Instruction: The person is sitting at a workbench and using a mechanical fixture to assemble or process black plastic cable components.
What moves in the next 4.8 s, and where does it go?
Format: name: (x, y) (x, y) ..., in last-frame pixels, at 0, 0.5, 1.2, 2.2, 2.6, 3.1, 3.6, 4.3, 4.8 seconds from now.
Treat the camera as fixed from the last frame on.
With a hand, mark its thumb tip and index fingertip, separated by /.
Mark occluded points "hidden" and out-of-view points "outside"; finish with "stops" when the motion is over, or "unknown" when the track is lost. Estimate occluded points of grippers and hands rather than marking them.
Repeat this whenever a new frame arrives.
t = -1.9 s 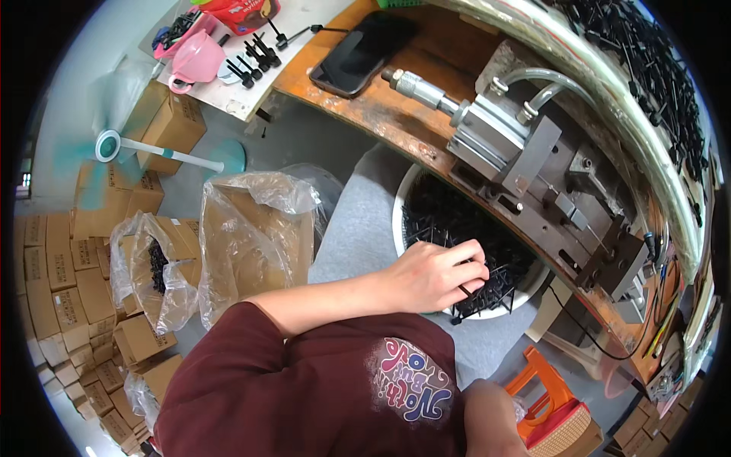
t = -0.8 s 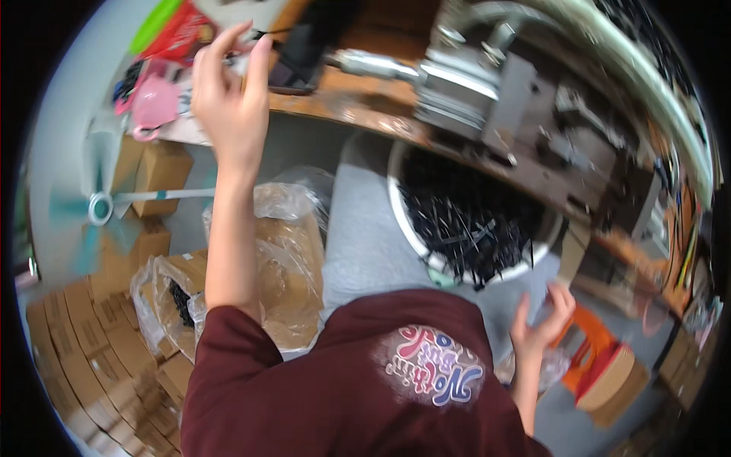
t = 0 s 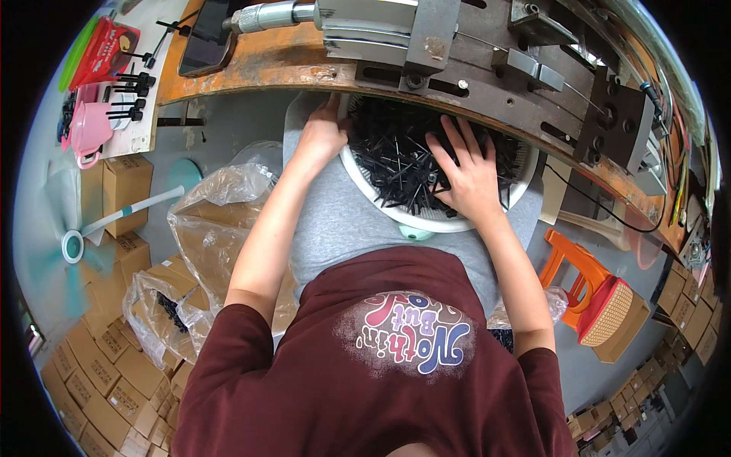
white basket of black plastic parts: (434, 163) (431, 158) (479, 170) stops
black plastic stem with knob: hidden hidden hidden hidden hidden (613, 86) (527, 69) (522, 64) hidden
left hand: (345, 123)/(335, 89) (342, 126)/(333, 100) (390, 193)/(408, 161) (413, 214)/(439, 192) (452, 235)/(479, 194) (576, 194)/(621, 138) (502, 149)/(518, 125) (501, 148)/(515, 125) (510, 230)/(542, 158)
right hand: (436, 188)/(426, 136) (444, 179)/(443, 116) unknown

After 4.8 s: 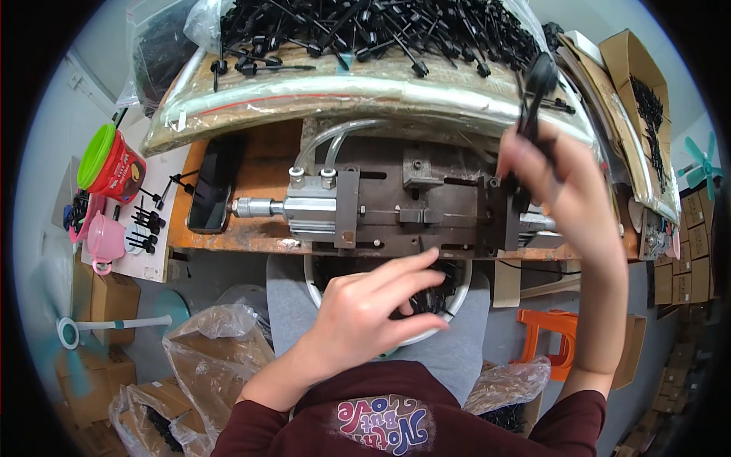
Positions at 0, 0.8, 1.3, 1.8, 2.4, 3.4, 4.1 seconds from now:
bunch of black plastic stems: (530, 120) (508, 275) (498, 284) (482, 284) (490, 284) (497, 289) (501, 283)
black plastic stem with knob: hidden (420, 237) (424, 210) hidden hidden hidden hidden
black plastic stem with knob: hidden hidden hidden (465, 295) (424, 214) hidden hidden
left hand: (429, 325)/(432, 275) (413, 294)/(416, 274) (416, 271)/(422, 254) (433, 337)/(453, 310) (424, 287)/(430, 259) (425, 274)/(424, 253) (435, 353)/(451, 327)
right hand: (506, 146)/(508, 160) (504, 262)/(488, 281) (500, 270)/(486, 281) (487, 263)/(469, 273) (495, 265)/(485, 273) (509, 265)/(493, 282) (533, 262)/(505, 269)

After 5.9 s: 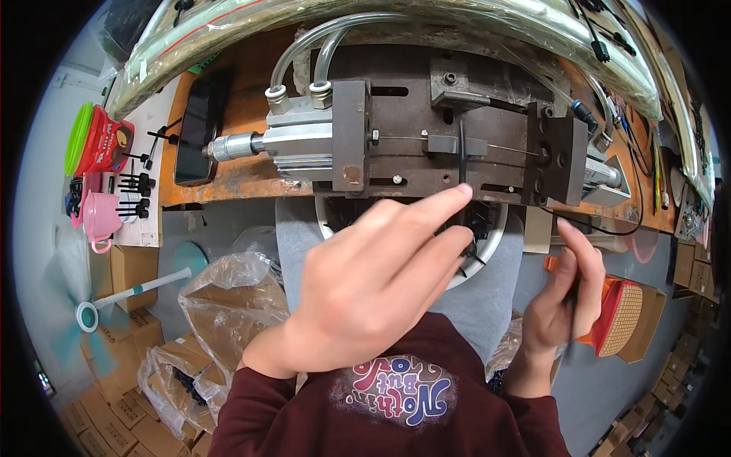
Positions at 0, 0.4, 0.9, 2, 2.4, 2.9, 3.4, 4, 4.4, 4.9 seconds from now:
black plastic stem with knob: (463, 166) (457, 135) hidden hidden hidden hidden hidden hidden hidden hidden
black plastic stem with knob: (571, 308) (598, 296) (550, 224) (457, 159) (454, 132) hidden hidden hidden hidden hidden
black plastic stem with knob: hidden hidden outside outside outside (468, 143) (454, 135) hidden hidden hidden
black plastic stem with knob: hidden hidden (618, 32) (618, 32) (618, 32) (605, 33) (659, 57) (449, 149) (457, 134) hidden
black plastic stem with knob: hidden hidden hidden (638, 38) (638, 38) (615, 40) (645, 39) (603, 162) (577, 143) (429, 123)
left hand: (438, 265)/(455, 239) (441, 221)/(451, 196) (473, 300)/(509, 280) outside outside (450, 247)/(465, 214) (449, 223)/(455, 197) (442, 246)/(455, 213) (451, 226)/(460, 190) (437, 224)/(441, 176)
right hand: (552, 248)/(560, 221) (633, 291)/(551, 278) (580, 207)/(545, 123) (458, 229)/(470, 211) (449, 224)/(462, 203) (630, 46)/(616, 24) (639, 52)/(636, 46) (558, 163)/(537, 160) (545, 130)/(548, 145) unknown

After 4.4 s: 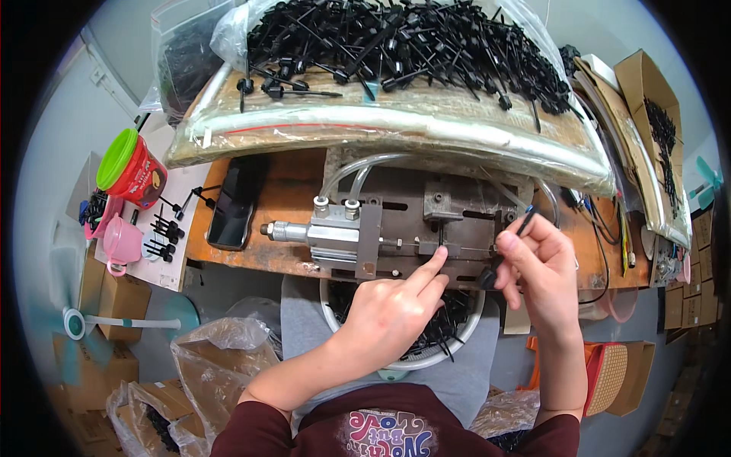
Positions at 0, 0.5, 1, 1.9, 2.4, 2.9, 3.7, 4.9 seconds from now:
black plastic stem with knob: (508, 246) (423, 244) (440, 245) hidden hidden hidden hidden hidden
bunch of black plastic stems: hidden hidden (413, 71) (539, 65) (557, 183) (537, 248) (487, 298) (499, 287)
black plastic stem with knob: hidden hidden hidden hidden hidden hidden (495, 287) (508, 276)
left hand: (434, 306)/(441, 279) (424, 301)/(428, 271) (438, 311)/(438, 295) (458, 351)/(458, 312) (441, 261)/(430, 187) (429, 323)/(435, 299) (444, 343)/(459, 307) (446, 347)/(469, 330)
right hand: (498, 236)/(502, 245) (368, 50)/(378, 25) (419, 74)/(417, 57) (540, 48)/(526, 51) (593, 140)/(554, 147) (550, 236)/(532, 225) (476, 274)/(467, 283) (497, 276)/(485, 280)

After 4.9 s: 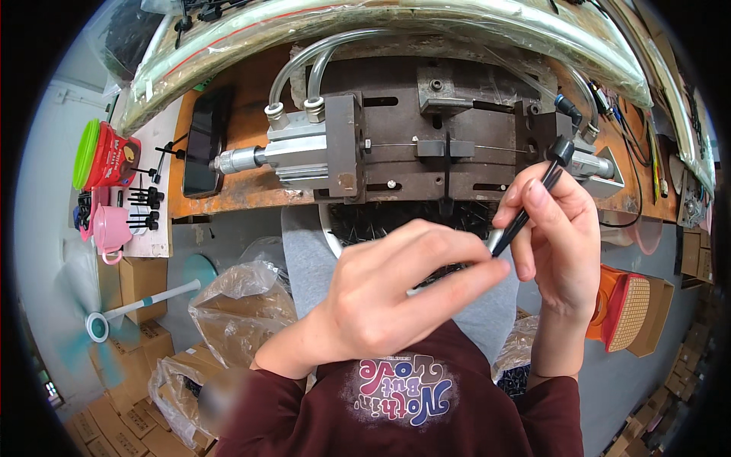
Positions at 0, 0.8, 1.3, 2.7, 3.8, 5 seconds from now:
black plastic stem with knob: (512, 228) (446, 144) hidden hidden hidden hidden
black plastic stem with knob: (543, 185) (610, 174) (495, 185) (444, 137) hidden hidden
black plastic stem with knob: hidden hidden hidden outside (446, 141) hidden
black plastic stem with knob: hidden hidden hidden hidden (551, 170) (447, 139)
left hand: (464, 281)/(494, 261) (447, 224)/(447, 201) (443, 158)/(441, 124) (443, 219)/(446, 199) stops
right hand: (528, 184)/(511, 189) (672, 221)/(588, 114) (479, 239)/(492, 213) outside (537, 163)/(535, 180) outside

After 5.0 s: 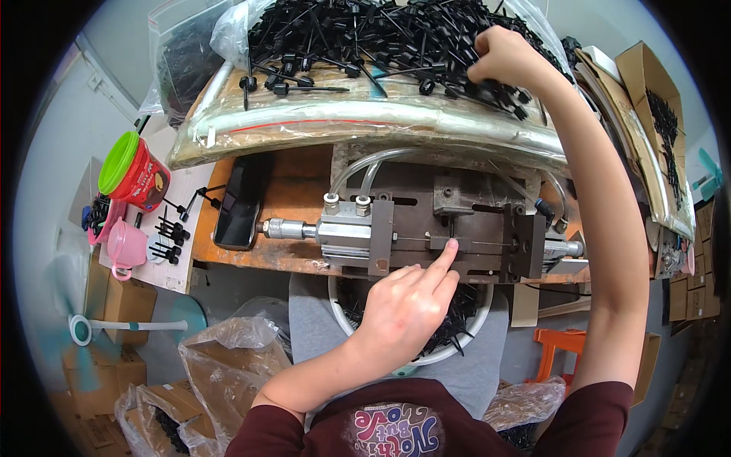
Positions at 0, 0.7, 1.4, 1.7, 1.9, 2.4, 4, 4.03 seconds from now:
bunch of black plastic stems: (485, 74) (511, 62) (554, 114) (535, 219) (556, 231) (525, 300) (485, 282) (485, 282)
black plastic stem with knob: hidden hidden hidden (479, 285) (450, 265) (450, 237) hidden hidden
left hand: (441, 297)/(447, 282) (442, 300)/(446, 284) (453, 271)/(447, 200) (453, 324)/(469, 281) (446, 328)/(456, 298) (447, 298)/(448, 279) (471, 345)/(478, 312) (473, 347)/(479, 310)
right hand: (473, 73)/(481, 61) (498, 78)/(503, 61) (543, 97)/(530, 92) (529, 206)/(517, 201) (553, 213)/(545, 207) (521, 277)/(518, 286) (485, 285)/(486, 257) (485, 284)/(485, 256)

